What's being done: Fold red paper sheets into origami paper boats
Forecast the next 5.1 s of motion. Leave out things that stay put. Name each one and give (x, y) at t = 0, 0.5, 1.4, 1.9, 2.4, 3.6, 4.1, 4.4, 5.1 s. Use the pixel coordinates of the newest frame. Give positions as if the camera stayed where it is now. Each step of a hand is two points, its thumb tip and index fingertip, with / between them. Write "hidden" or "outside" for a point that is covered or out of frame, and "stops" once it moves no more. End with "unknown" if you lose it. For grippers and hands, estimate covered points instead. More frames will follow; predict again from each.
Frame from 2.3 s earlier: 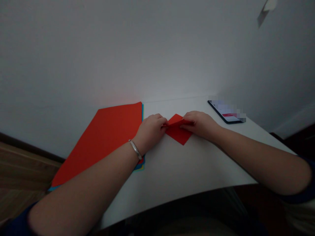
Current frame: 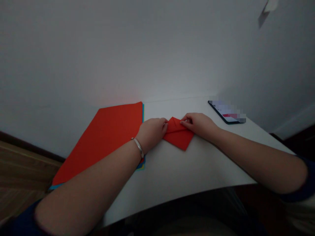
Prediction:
folded red origami paper: (178, 132) (180, 133) (178, 133) (177, 134) (177, 134) (178, 133) (174, 127) (174, 128) (177, 130)
left hand: (167, 124)/(166, 125) (172, 127)/(175, 120) (172, 129)/(172, 120) (171, 130)/(171, 121) (171, 130)/(171, 120) (172, 128)/(171, 118) (164, 124)/(157, 126) (159, 124)/(154, 127) (159, 126)/(156, 128)
right hand: (182, 123)/(182, 124) (182, 122)/(182, 124) (181, 127)/(183, 125) (187, 126)/(194, 130) (187, 126)/(194, 130) (179, 125)/(187, 126) (182, 125)/(190, 128) (182, 125)/(191, 128) (186, 124)/(193, 126)

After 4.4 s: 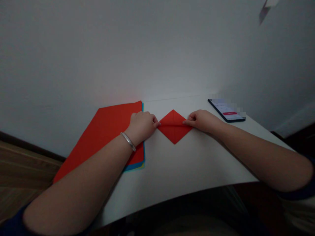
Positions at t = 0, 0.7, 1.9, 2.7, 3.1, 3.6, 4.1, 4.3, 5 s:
folded red origami paper: (174, 127) (178, 128) (179, 131) (177, 132) (177, 131) (177, 131) (177, 131) (177, 131) (176, 127)
left hand: (159, 122)/(154, 126) (160, 125)/(156, 126) (172, 127)/(172, 117) (173, 127)/(171, 116) (171, 129)/(170, 116) (165, 131)/(168, 118) (164, 132)/(167, 119) (165, 131)/(168, 119) (173, 127)/(171, 117)
right hand: (183, 123)/(191, 126) (187, 122)/(194, 124) (184, 122)/(184, 123) (181, 128)/(175, 130) (187, 126)/(184, 131) (194, 125)/(191, 129) (200, 124)/(196, 128) (193, 122)/(191, 124) (180, 127)/(182, 125)

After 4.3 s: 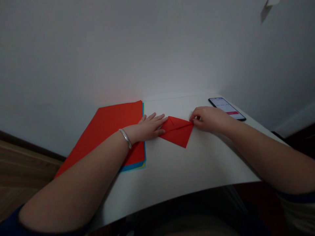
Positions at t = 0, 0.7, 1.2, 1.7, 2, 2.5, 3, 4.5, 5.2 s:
folded red origami paper: (177, 130) (176, 127) (177, 127) (178, 126) (179, 125) (178, 125) (179, 126) (174, 123) (175, 125)
left hand: (164, 131)/(167, 118) (173, 126)/(170, 116) (172, 127)/(172, 118) (166, 128)/(167, 122) (160, 128)/(164, 125) (176, 127)/(175, 124) (174, 126)/(171, 130) (170, 124)/(167, 126) (170, 126)/(167, 128)
right hand: (193, 121)/(191, 123) (180, 126)/(181, 125) (181, 128)/(185, 129) (182, 127)/(184, 127) (183, 126)/(185, 126) (180, 126)/(182, 126) (182, 127)/(185, 128) (187, 123)/(179, 123) (179, 124)/(179, 126)

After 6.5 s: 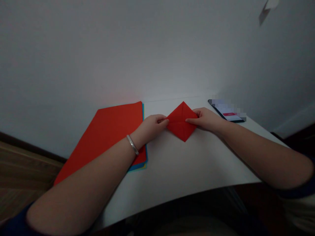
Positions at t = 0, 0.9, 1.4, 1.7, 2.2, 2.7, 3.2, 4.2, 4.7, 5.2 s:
folded red origami paper: (183, 121) (178, 113) (181, 115) (179, 119) (177, 121) (176, 121) (177, 120) (174, 119) (176, 120) (177, 122)
left hand: (167, 122)/(169, 126) (161, 116)/(166, 117) (171, 118)/(171, 113) (168, 123)/(171, 123) (170, 127)/(172, 127) (172, 130)/(172, 126) (169, 122)/(172, 123) (162, 124)/(163, 127) (168, 122)/(163, 126) (169, 121)/(165, 125)
right hand: (185, 122)/(184, 123) (188, 115)/(186, 112) (190, 114)/(190, 115) (188, 126)/(187, 125) (187, 129)/(179, 126) (184, 129)/(178, 127) (188, 127)/(178, 123) (186, 128)/(184, 128) (187, 122)/(188, 124) (186, 120)/(188, 124)

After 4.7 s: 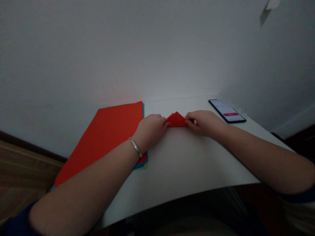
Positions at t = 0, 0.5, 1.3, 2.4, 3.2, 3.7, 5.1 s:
folded red origami paper: (176, 121) (177, 122) (176, 123) (176, 124) (181, 121) (185, 121) (180, 121)
left hand: (168, 123)/(162, 126) (169, 122)/(164, 126) (168, 124)/(167, 122) (174, 131)/(172, 120) (168, 126)/(168, 126) (167, 126)/(166, 127) (168, 125)/(162, 129)
right hand: (187, 122)/(188, 125) (186, 121)/(188, 125) (184, 123)/(187, 125) (181, 125)/(181, 123) (186, 126)/(185, 127) (187, 127)/(187, 127) (186, 122)/(189, 126)

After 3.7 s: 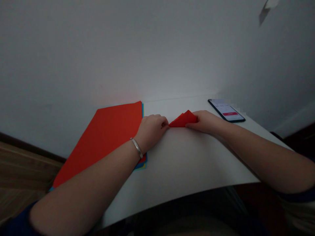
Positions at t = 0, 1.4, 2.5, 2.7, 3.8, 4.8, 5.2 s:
folded red origami paper: (185, 121) (180, 121) (178, 122) (178, 119) (178, 119) (179, 122) (179, 124)
left hand: (167, 126)/(166, 127) (168, 125)/(162, 129) (162, 128)/(160, 130) (161, 122)/(162, 122) (163, 121)/(158, 123) (176, 129)/(177, 117) (176, 130)/(178, 119)
right hand: (187, 126)/(187, 127) (186, 122)/(189, 126) (189, 123)/(194, 125) (189, 122)/(193, 124) (189, 122)/(195, 124) (185, 122)/(188, 125) (186, 124)/(193, 127)

